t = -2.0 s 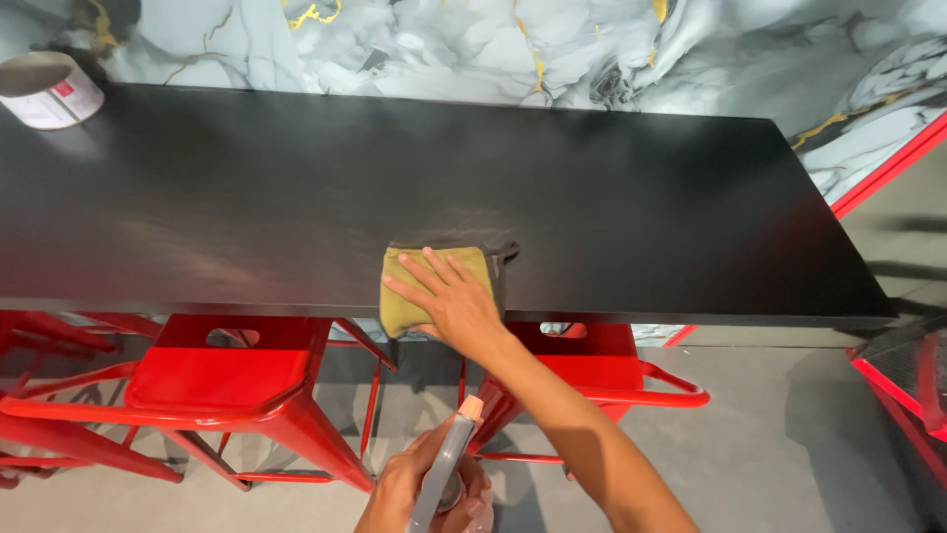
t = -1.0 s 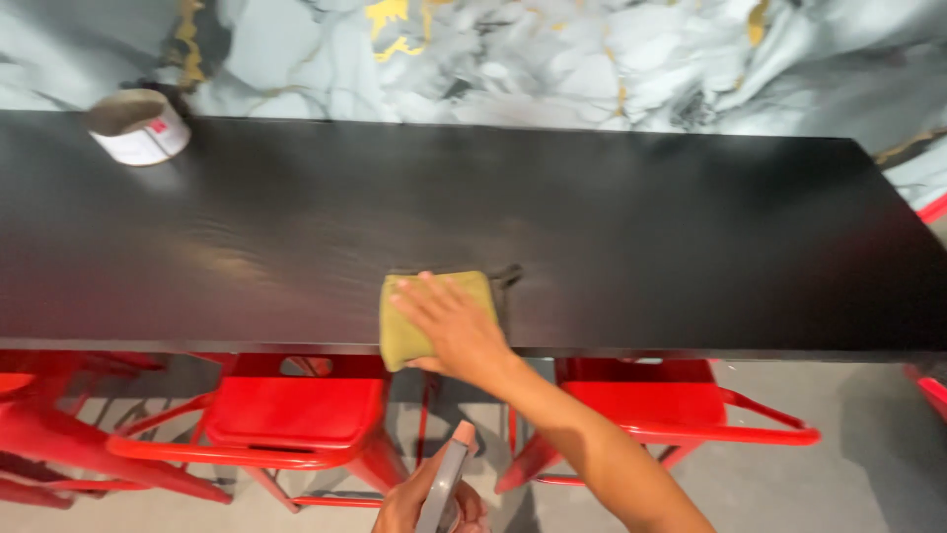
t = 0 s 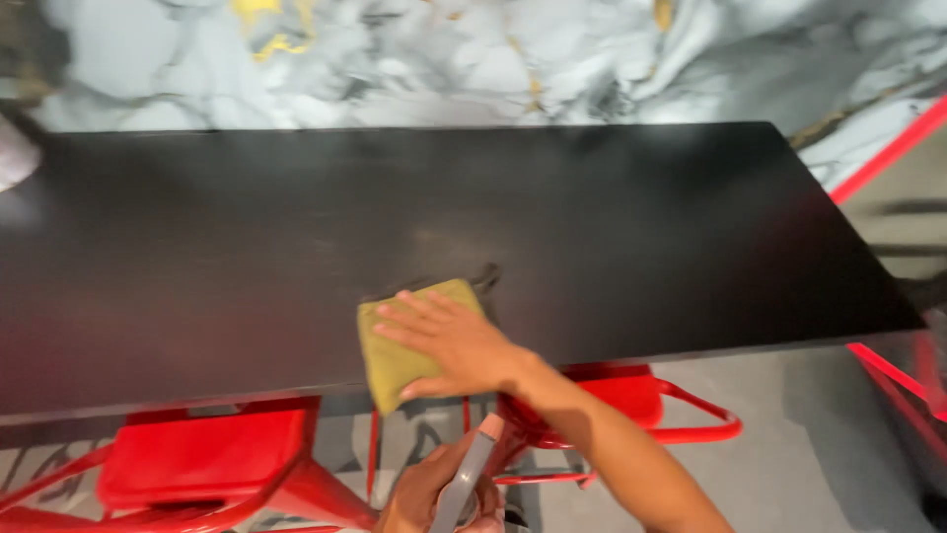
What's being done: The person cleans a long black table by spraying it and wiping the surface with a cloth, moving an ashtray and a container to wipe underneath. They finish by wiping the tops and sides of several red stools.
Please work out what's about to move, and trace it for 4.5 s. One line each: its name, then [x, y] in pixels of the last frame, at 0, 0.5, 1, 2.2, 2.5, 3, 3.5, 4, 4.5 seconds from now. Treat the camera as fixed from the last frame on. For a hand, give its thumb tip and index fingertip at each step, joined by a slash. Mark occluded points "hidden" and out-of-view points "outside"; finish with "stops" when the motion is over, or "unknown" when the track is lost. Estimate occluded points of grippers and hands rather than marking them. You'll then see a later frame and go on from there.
yellow cleaning cloth: [422, 341] [651, 217] [427, 272] [448, 147] [626, 183] [602, 246] [438, 299] [328, 324] [451, 256]
spray bottle with grey trigger head: [466, 480] [357, 456] [299, 438] [248, 429] [301, 440] [320, 463] [343, 467] [356, 483] [371, 468]
left hand: [498, 522]/[486, 422] [378, 488]/[389, 399] [320, 470]/[330, 383] [268, 438]/[260, 387] [310, 465]/[321, 394] [337, 500]/[354, 402] [352, 497]/[365, 411] [382, 518]/[380, 426] [394, 509]/[403, 408]
right hand: [406, 395]/[375, 325] [599, 201]/[639, 171] [404, 306]/[394, 257] [410, 149]/[424, 112] [579, 171]/[608, 139] [557, 251]/[576, 206] [404, 342]/[392, 278] [290, 380]/[271, 316] [419, 288]/[408, 235]

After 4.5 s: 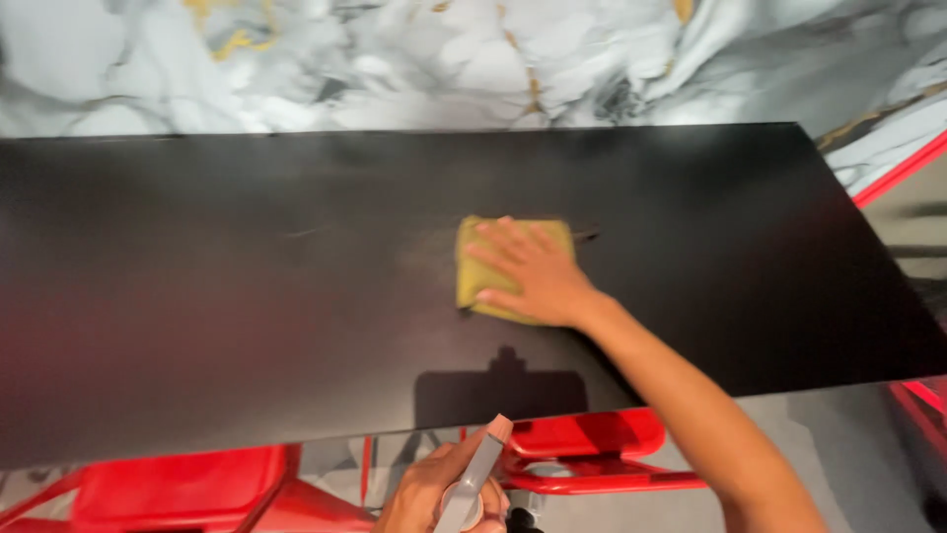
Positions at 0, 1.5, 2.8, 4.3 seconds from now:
yellow cleaning cloth: [515, 268] [406, 254] [737, 225] [384, 345]
spray bottle with grey trigger head: [472, 481] [431, 505] hidden outside
left hand: [500, 522]/[498, 421] [460, 516]/[452, 457] [663, 436]/[638, 376] outside/[408, 467]
right hand: [483, 299]/[471, 247] [366, 290]/[363, 233] [734, 204]/[744, 226] [337, 400]/[305, 342]

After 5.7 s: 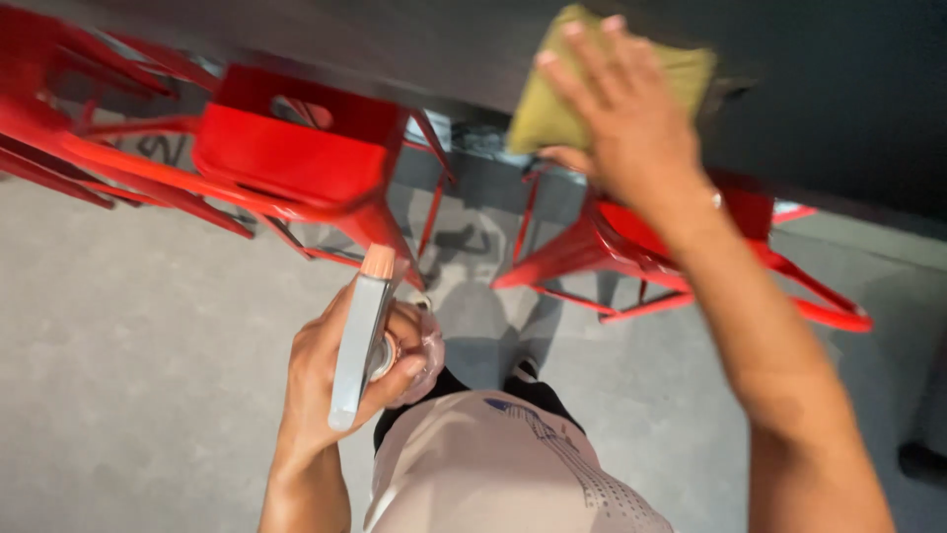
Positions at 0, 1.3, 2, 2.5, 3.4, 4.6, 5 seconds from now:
yellow cleaning cloth: [610, 92] [520, 171] [595, 152] [584, 138] [560, 131] [544, 36] [565, 19]
spray bottle with grey trigger head: [373, 341] [376, 346] [398, 371] [393, 392] [379, 381] [382, 354] [404, 324]
left hand: [428, 356]/[400, 271] [417, 369]/[396, 258] [433, 397]/[431, 294] [427, 419]/[426, 315] [418, 403]/[400, 304] [412, 358]/[388, 304] [423, 330]/[418, 286]
right hand: [546, 162]/[546, 60] [478, 222]/[463, 138] [545, 199]/[550, 113] [528, 186]/[538, 102] [511, 185]/[511, 84] [500, 32]/outside [523, 5]/outside

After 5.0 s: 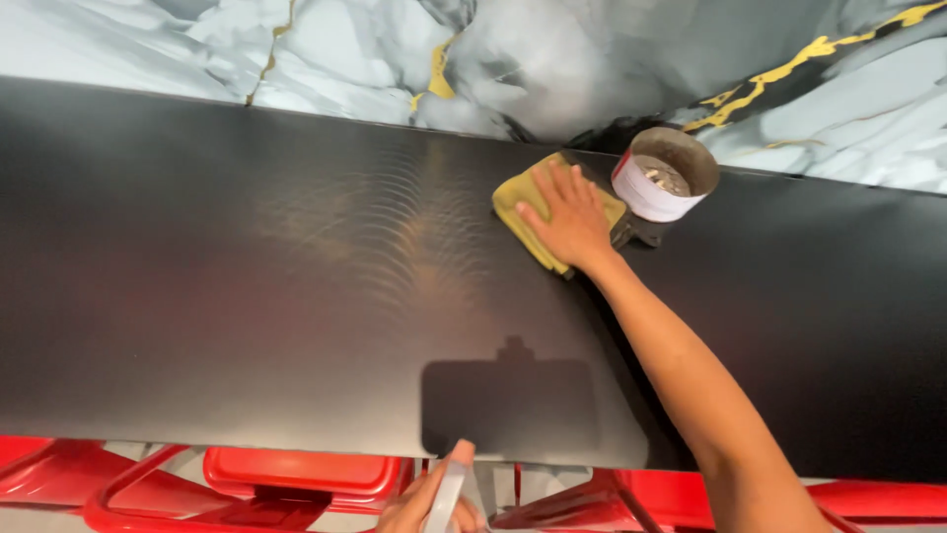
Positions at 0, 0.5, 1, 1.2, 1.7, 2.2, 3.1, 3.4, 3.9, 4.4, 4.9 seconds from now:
yellow cleaning cloth: [558, 213] [553, 233] [491, 289] [535, 365] [577, 328] [358, 309] [526, 307] [494, 315] [260, 332] [359, 327] [702, 276]
spray bottle with grey trigger head: [447, 493] [457, 493] [465, 513] [461, 510] outside outside outside outside outside outside outside
left hand: [465, 498]/[457, 453] [470, 505]/[467, 454] outside/[487, 444] outside/[480, 434] outside/[447, 469] outside/[335, 504] outside/[394, 471] outside/[391, 466] outside/[293, 498] outside/[361, 465] outside/[398, 458]
right hand: [522, 210]/[539, 170] [527, 249]/[523, 203] [458, 317]/[447, 259] [510, 422]/[481, 350] [537, 372]/[530, 309] [323, 351]/[312, 284] [494, 352]/[482, 286] [461, 361]/[454, 289] [234, 383]/[203, 313] [327, 347]/[319, 287] [664, 255]/[698, 230]

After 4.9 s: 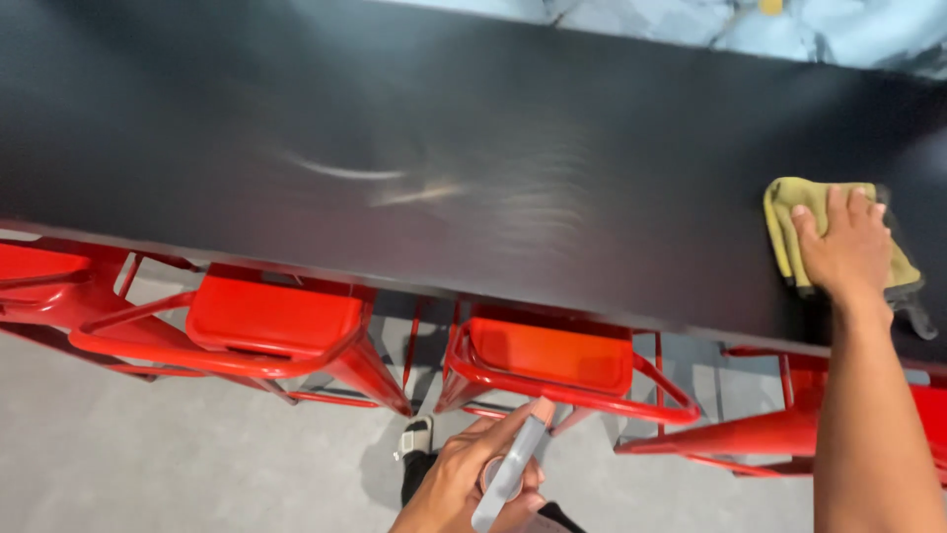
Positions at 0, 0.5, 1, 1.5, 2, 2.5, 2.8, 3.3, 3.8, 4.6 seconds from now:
yellow cleaning cloth: [836, 237] [603, 118] [377, 170] [648, 217] [679, 261] [396, 257] [241, 268] [455, 186] [345, 176] [647, 182]
spray bottle with grey trigger head: [509, 471] [452, 453] [466, 454] [553, 501] [546, 504] outside outside [378, 506] [371, 503] [413, 459]
left hand: [530, 502]/[538, 401] [459, 463]/[456, 419] [487, 471]/[473, 410] outside/[585, 439] outside/[569, 438] outside/[441, 462] outside/[370, 471] [412, 532]/[403, 429] [397, 512]/[380, 450] [444, 492]/[438, 384]
right hand: [797, 210]/[838, 184] [564, 106]/[592, 67] [334, 188]/[340, 125] [601, 225]/[623, 167] [627, 290]/[636, 223] [365, 309]/[344, 230] [225, 290]/[162, 260] [462, 200]/[461, 141] [298, 225]/[300, 173] [608, 196]/[624, 160]

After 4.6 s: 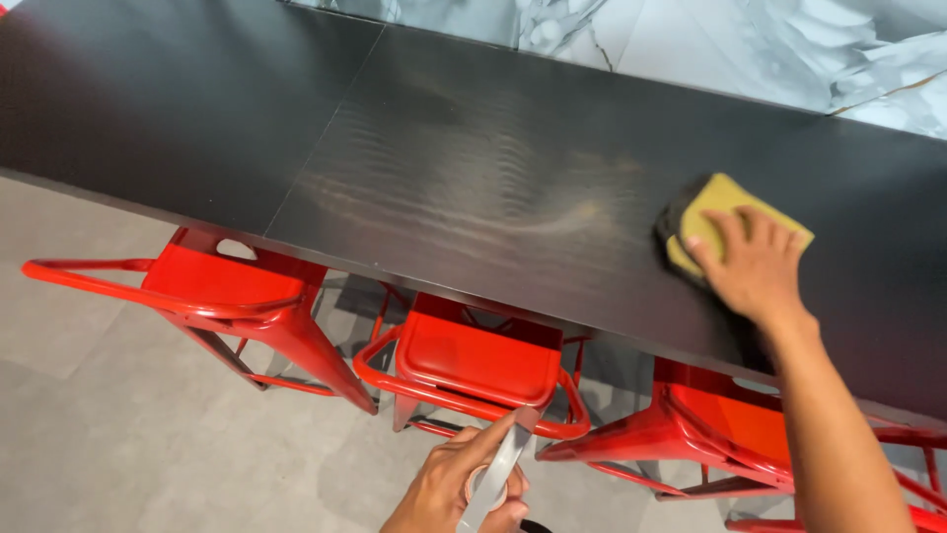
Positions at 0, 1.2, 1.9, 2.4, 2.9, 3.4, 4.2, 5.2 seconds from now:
yellow cleaning cloth: [732, 234] [423, 185] [732, 276] [496, 247] [328, 229] [682, 247] [441, 223] [450, 195]
spray bottle with grey trigger head: [494, 477] [435, 475] [537, 529] outside outside outside [396, 532] [480, 471]
left hand: [524, 514]/[522, 408] [460, 486]/[452, 420] outside/[571, 456] outside/[470, 501] outside/[378, 475] outside/[549, 488] outside/[416, 453] [519, 505]/[503, 411]
right hand: [691, 243]/[709, 209] [374, 227]/[383, 168] [683, 324]/[691, 263] [464, 299]/[445, 238] [323, 278]/[290, 232] [628, 283]/[637, 224] [389, 266]/[401, 205] [405, 248]/[418, 179]

